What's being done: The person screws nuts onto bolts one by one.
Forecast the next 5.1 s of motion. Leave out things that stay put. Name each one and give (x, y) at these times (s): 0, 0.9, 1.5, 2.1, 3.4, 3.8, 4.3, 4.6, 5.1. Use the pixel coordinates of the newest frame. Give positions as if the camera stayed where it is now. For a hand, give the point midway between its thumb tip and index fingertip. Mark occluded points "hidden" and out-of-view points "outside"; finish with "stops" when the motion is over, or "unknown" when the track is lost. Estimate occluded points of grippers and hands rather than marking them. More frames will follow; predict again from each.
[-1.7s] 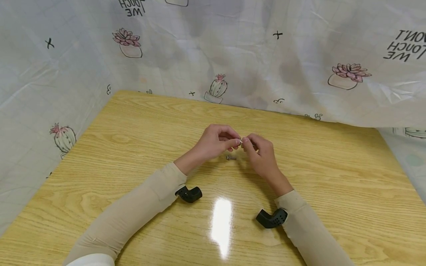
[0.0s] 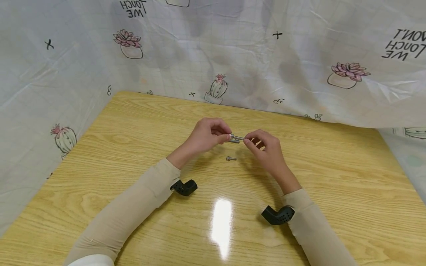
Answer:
medium silver bolt with nut: (238, 137) (230, 149) stops
long silver bolt: (233, 141) (233, 141) (233, 141) (233, 141) (231, 137) (233, 134) (232, 126) stops
left hand: (229, 136) (221, 148) (220, 150) (221, 143) (223, 137) (226, 134) (223, 128) stops
right hand: (242, 141) (234, 151) (234, 154) (239, 144) (238, 138) stops

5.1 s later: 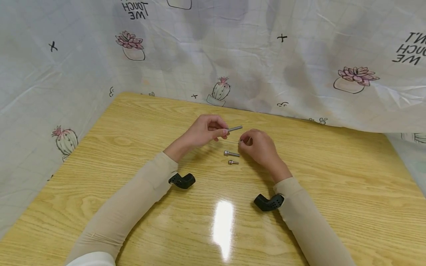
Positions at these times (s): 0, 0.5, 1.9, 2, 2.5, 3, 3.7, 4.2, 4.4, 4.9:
silver hex nut: (241, 142) (245, 137) (246, 129) (246, 129) (247, 129) (246, 131) (248, 131) (248, 130) (250, 132) (246, 129)
right hand: (239, 143) (242, 137) (245, 128) (245, 129) (245, 130) (245, 131) (249, 129) (247, 131) (249, 133) (245, 130)

